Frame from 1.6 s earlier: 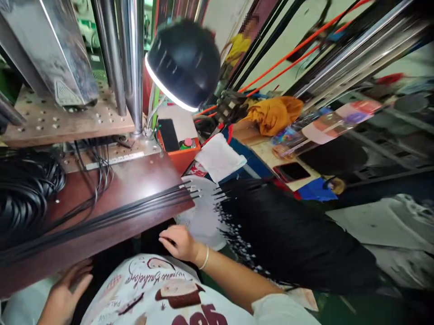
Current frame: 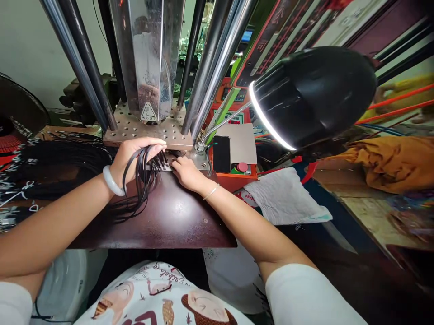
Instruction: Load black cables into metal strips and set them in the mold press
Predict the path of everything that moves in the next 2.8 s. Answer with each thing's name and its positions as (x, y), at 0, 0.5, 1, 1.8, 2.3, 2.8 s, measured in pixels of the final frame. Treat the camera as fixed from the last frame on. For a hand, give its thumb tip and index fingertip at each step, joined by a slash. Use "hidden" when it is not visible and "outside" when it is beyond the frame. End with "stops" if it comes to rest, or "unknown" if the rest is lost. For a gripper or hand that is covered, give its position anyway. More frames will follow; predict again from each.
slotted metal strip: (160, 168) (160, 168) (160, 168) (178, 200) stops
small bunch of black cables: (141, 185) (149, 197) (152, 214) (172, 238) (174, 237) (170, 237)
left hand: (163, 151)/(168, 150) (179, 173)/(178, 172) (179, 179)/(180, 177) (174, 197)/(180, 201) (167, 196)/(166, 198) (165, 199)/(174, 202)
right hand: (175, 173)/(172, 172) (178, 189)/(178, 176) (183, 187)/(179, 188) (186, 204)/(179, 204) (195, 199)/(188, 203) (201, 197)/(189, 191)

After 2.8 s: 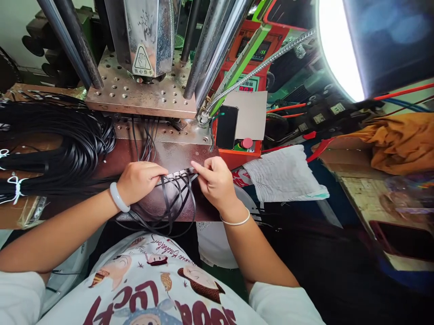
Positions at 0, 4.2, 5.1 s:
slotted metal strip: hidden (160, 130) (163, 141)
small bunch of black cables: (163, 209) (151, 222) (151, 222)
small bunch of black cables: (146, 144) (153, 168) (143, 166)
left hand: (159, 172)/(168, 175) (140, 127)/(138, 123) (122, 119)/(133, 133)
right hand: (198, 170)/(186, 164) (167, 115)/(170, 126) unknown

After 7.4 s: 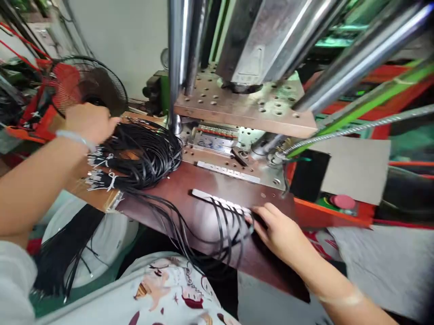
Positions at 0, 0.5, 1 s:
slotted metal strip: (222, 202) (222, 129) (213, 136)
small bunch of black cables: (197, 244) (195, 188) (192, 189)
right hand: (247, 215)/(245, 212) (248, 134)/(240, 132) (230, 144)/(222, 133)

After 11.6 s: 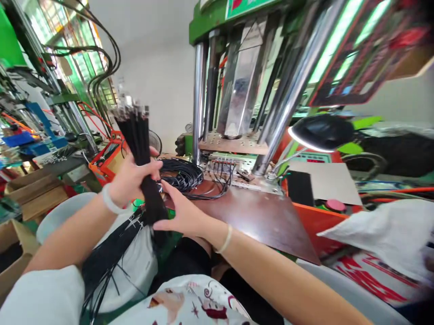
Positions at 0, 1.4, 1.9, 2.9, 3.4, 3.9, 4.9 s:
slotted metal strip: (222, 162) (222, 162) (222, 162) (222, 162) (222, 162) (236, 157) (241, 175)
small bunch of black cables: (214, 192) (214, 192) (214, 192) (214, 192) (214, 192) (225, 177) (224, 179)
tied bundle of black cables: (146, 172) (184, 192) (200, 191) (203, 193) (221, 195) stops
small dark pry tool: (243, 177) (243, 177) (243, 177) (253, 171) (251, 170) stops
left hand: (161, 165)/(154, 156) (133, 141)/(136, 148) (158, 168)/(158, 175) (251, 221)/(250, 197) (217, 165)/(220, 164) (222, 164)/(219, 164) (223, 165)/(223, 171)
right hand: (158, 222)/(161, 188) (273, 252)/(269, 246) (263, 211)/(259, 207) (263, 186)/(261, 187) (258, 174)/(255, 174) (248, 156)/(248, 158) (357, 223)/(349, 226)

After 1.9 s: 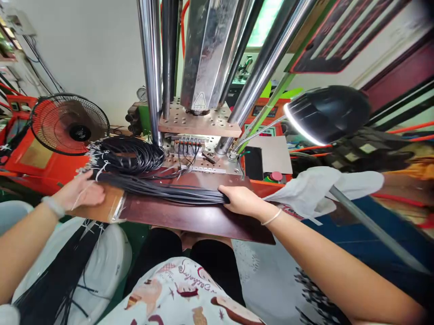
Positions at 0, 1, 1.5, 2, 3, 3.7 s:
slotted metal strip: (189, 143) (189, 143) (189, 143) (198, 149) (205, 165) (205, 165)
small bunch of black cables: (182, 169) (182, 169) (182, 169) (186, 177) (186, 181) (205, 157)
tied bundle of black cables: (163, 191) (167, 192) (188, 197) stops
left hand: (98, 173)/(100, 184) (218, 218)/(214, 188) (179, 157)/(183, 153) (184, 151)/(180, 150) (186, 155)/(187, 163) (204, 153)/(199, 157)
right hand: (227, 201)/(222, 197) (224, 172)/(222, 172) (220, 160)/(216, 160) (210, 139)/(209, 141) (301, 206)/(292, 206) (223, 157)/(220, 159)

